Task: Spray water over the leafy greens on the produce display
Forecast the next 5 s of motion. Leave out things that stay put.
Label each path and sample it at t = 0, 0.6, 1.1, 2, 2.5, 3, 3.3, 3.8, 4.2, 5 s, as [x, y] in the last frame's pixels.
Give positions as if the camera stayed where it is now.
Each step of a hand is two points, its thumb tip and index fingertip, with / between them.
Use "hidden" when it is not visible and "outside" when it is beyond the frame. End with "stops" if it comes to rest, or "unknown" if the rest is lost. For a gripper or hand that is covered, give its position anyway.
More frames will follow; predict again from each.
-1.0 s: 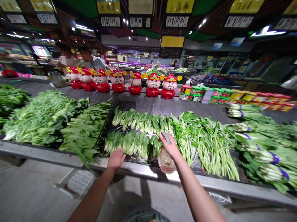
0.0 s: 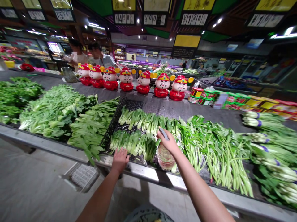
clear pink spray bottle: [166, 154] [159, 152] [155, 152] [155, 158] [163, 177] [163, 180] [160, 183] [157, 182] [155, 187] [171, 191]
left hand: [128, 156]/[129, 151] [128, 155]/[128, 151] [128, 156]/[128, 153] [124, 159]/[124, 159] [125, 159]/[125, 158] [125, 160]/[124, 160] [125, 159]/[124, 160] [125, 159]/[124, 160] [125, 160]/[124, 160] [129, 159]/[128, 157]
right hand: [157, 131]/[157, 135] [151, 130]/[150, 133] [147, 129]/[147, 133] [146, 134]/[147, 138] [152, 148]/[152, 152] [152, 152]/[151, 152] [145, 155]/[147, 160] [143, 155]/[143, 158] [138, 160]/[141, 166] [159, 161]/[156, 161]

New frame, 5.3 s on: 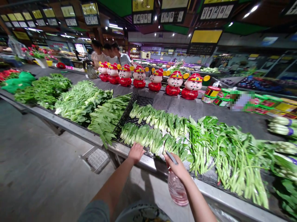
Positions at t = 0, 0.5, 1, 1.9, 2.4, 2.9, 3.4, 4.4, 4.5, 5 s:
clear pink spray bottle: [177, 186] [182, 185] [184, 186] [197, 207] [202, 202] [220, 213] [230, 218] [234, 205] [232, 201] [225, 192]
left hand: [144, 150]/[144, 148] [144, 151]/[144, 150] [144, 151]/[144, 150] [145, 150]/[144, 149] [151, 153]/[151, 151] [168, 160]/[167, 156] [170, 163]/[168, 159] stops
right hand: [165, 154]/[165, 161] [173, 155]/[170, 153] [178, 156]/[175, 154] [186, 167]/[185, 173] [193, 168]/[188, 166] [204, 173]/[200, 178] [212, 175]/[205, 176] [224, 169]/[213, 169] [222, 166]/[213, 166] [215, 157]/[207, 159]

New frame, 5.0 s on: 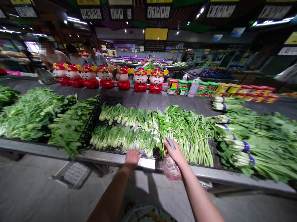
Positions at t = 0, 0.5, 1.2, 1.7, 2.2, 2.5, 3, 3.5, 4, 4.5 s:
clear pink spray bottle: [172, 166] [168, 160] [168, 163] [178, 169] [186, 164] [187, 167] [187, 172] [183, 180] [180, 181] [180, 183]
right hand: [165, 140]/[162, 143] [161, 136]/[159, 139] [161, 139]/[158, 140] [171, 142]/[171, 147] [183, 138]/[180, 141] [184, 141]/[181, 144] [182, 145]/[179, 144] [178, 149]/[175, 154] [173, 151]/[170, 152] [171, 153]/[168, 151]

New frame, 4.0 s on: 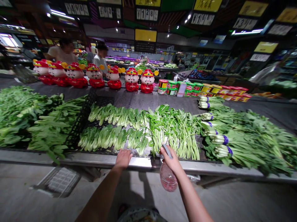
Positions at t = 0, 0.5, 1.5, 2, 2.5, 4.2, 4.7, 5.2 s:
clear pink spray bottle: [168, 175] [168, 177] [155, 177] [153, 174] [155, 166] [204, 159] [204, 161] [211, 161]
left hand: [132, 154]/[131, 152] [132, 154]/[132, 150] [132, 154]/[131, 147] [132, 155]/[132, 148] [136, 153]/[137, 146] [164, 155]/[162, 147] unknown
right hand: [161, 147]/[159, 148] [160, 150]/[158, 148] [145, 151]/[144, 152] [148, 149]/[149, 146] [154, 142]/[154, 144] [197, 136]/[192, 134] [194, 138]/[190, 138] [204, 137]/[200, 139]

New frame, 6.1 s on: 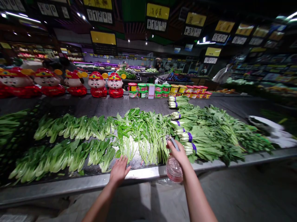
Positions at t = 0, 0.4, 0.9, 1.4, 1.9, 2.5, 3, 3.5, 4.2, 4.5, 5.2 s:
clear pink spray bottle: [174, 166] [179, 165] [180, 166] [181, 172] [184, 177] [187, 189] [192, 200] [189, 197] [184, 200] [180, 197] [172, 192]
right hand: [168, 142]/[168, 145] [173, 140]/[172, 143] [173, 141]/[172, 144] [174, 145]/[176, 151] [178, 150]/[176, 153] [177, 158]/[178, 165] [178, 165]/[179, 172] [177, 164]/[176, 167] [167, 167]/[167, 171] [163, 168]/[162, 167] [158, 164]/[157, 168]

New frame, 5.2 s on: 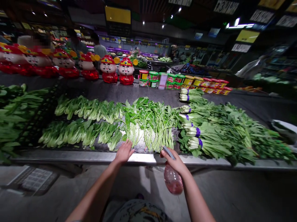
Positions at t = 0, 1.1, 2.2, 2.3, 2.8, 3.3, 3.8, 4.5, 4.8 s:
clear pink spray bottle: [173, 176] [162, 166] [164, 162] [163, 164] [164, 173] [162, 177] [153, 172] [138, 166] [136, 159]
left hand: [134, 149]/[134, 143] [118, 148]/[116, 143] [117, 148]/[117, 143] [117, 148]/[117, 143] [117, 148]/[117, 143] [117, 148]/[117, 143] [117, 148]/[117, 143] [107, 149]/[107, 144] [103, 148]/[104, 143]
right hand: [162, 151]/[161, 155] [156, 141]/[154, 142] [157, 138]/[155, 137] [156, 140]/[154, 137] [153, 147]/[152, 148] [149, 151]/[148, 151] [141, 148]/[140, 151] [131, 143]/[129, 142] [130, 136]/[130, 138]

